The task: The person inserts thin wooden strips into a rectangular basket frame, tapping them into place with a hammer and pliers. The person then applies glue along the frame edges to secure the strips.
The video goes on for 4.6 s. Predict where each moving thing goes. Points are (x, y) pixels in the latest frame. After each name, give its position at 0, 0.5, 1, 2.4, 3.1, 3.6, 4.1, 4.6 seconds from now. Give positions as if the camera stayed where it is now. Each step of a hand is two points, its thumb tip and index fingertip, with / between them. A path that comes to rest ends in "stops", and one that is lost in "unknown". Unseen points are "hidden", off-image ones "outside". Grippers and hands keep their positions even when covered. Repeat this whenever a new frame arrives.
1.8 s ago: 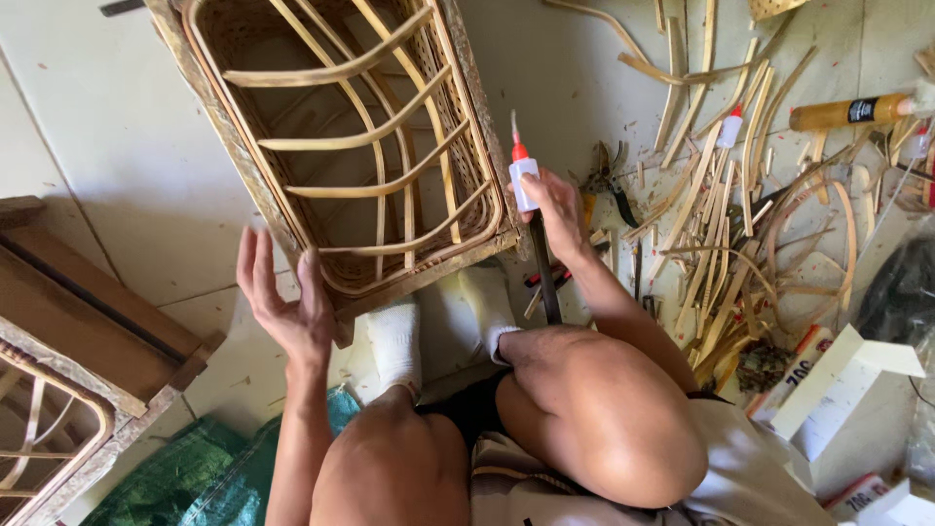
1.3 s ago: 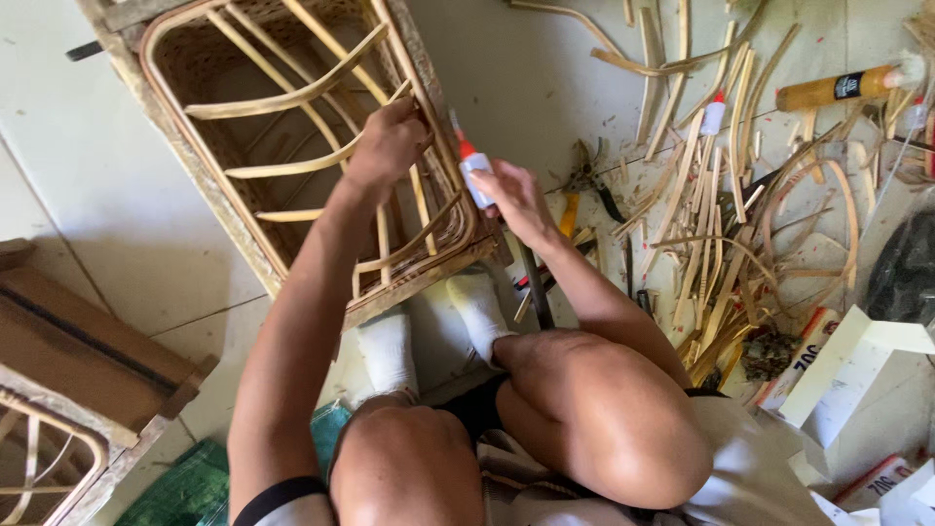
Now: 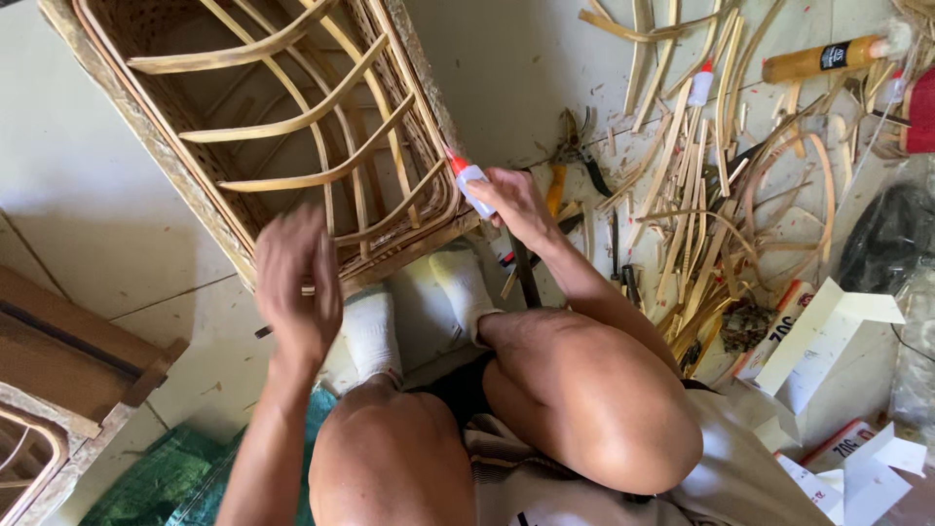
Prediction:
small white glue bottle with red nozzle: (472, 186) (484, 209) (499, 225) (439, 234) (407, 248) (388, 258) (384, 252) (263, 194)
left hand: (325, 240)/(318, 221) (353, 290)/(331, 265) (352, 296)/(337, 271) (316, 292)/(255, 258) (324, 288)/(255, 247) (326, 287)/(256, 241) stops
right hand: (476, 184)/(475, 199) (485, 205)/(486, 220) (494, 245)/(501, 205) (447, 243)/(440, 215) (417, 255)/(410, 230) (397, 265)/(395, 244) (393, 261)/(387, 232) (264, 168)/(246, 166)

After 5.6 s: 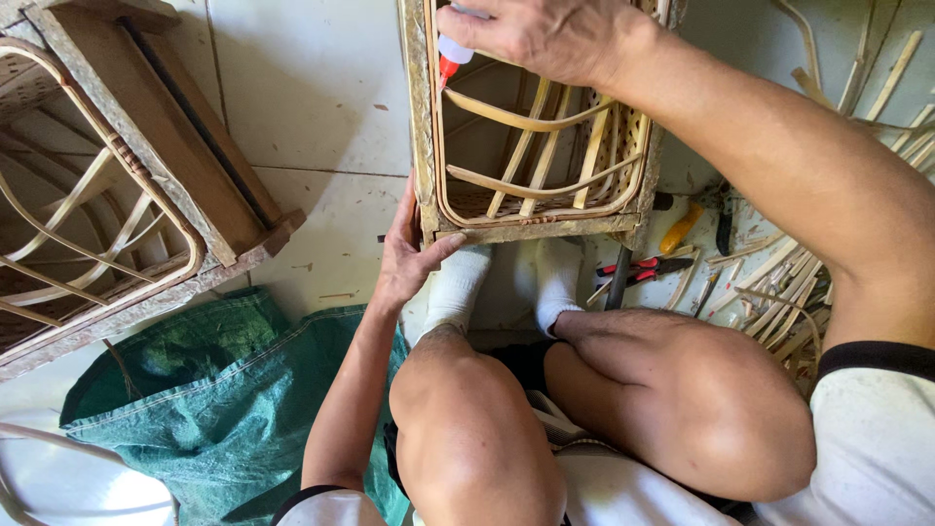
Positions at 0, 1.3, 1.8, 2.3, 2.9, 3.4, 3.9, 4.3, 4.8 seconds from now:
small white glue bottle with red nozzle: hidden outside outside outside outside outside outside outside (674, 10)
left hand: (463, 241)/(418, 166) (460, 248)/(420, 174) (460, 252)/(421, 177) (462, 252)/(423, 177) (457, 251)/(419, 176) (457, 252)/(424, 180) (451, 256)/(417, 186) (443, 257)/(418, 197) (431, 254)/(402, 208)

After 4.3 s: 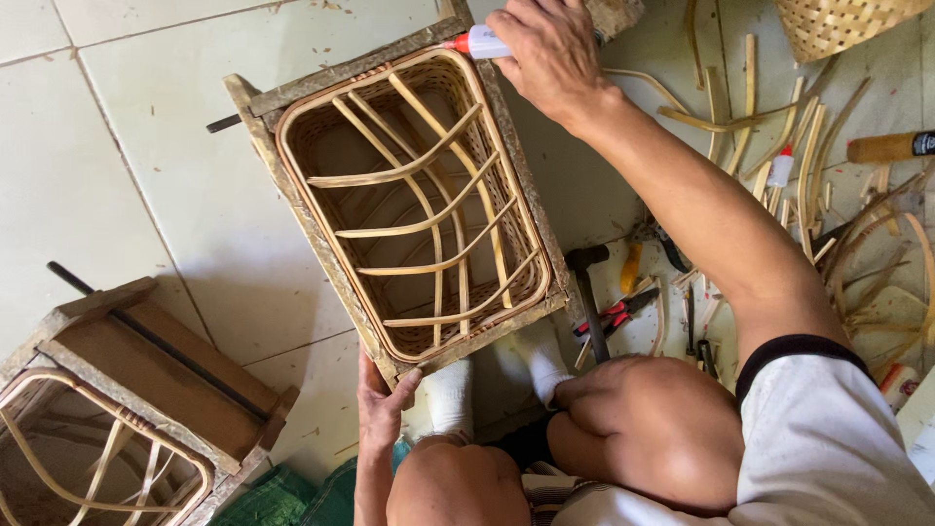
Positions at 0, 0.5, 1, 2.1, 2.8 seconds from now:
small white glue bottle with red nozzle: (485, 42) (512, 117) (508, 136) (538, 210) (553, 256)
left hand: (418, 373)/(381, 328) (409, 372)/(371, 342) stops
right hand: (501, 55)/(496, 25) (517, 121)/(518, 128) (515, 131)/(511, 154) (547, 208)/(539, 221) (559, 257)/(556, 268)

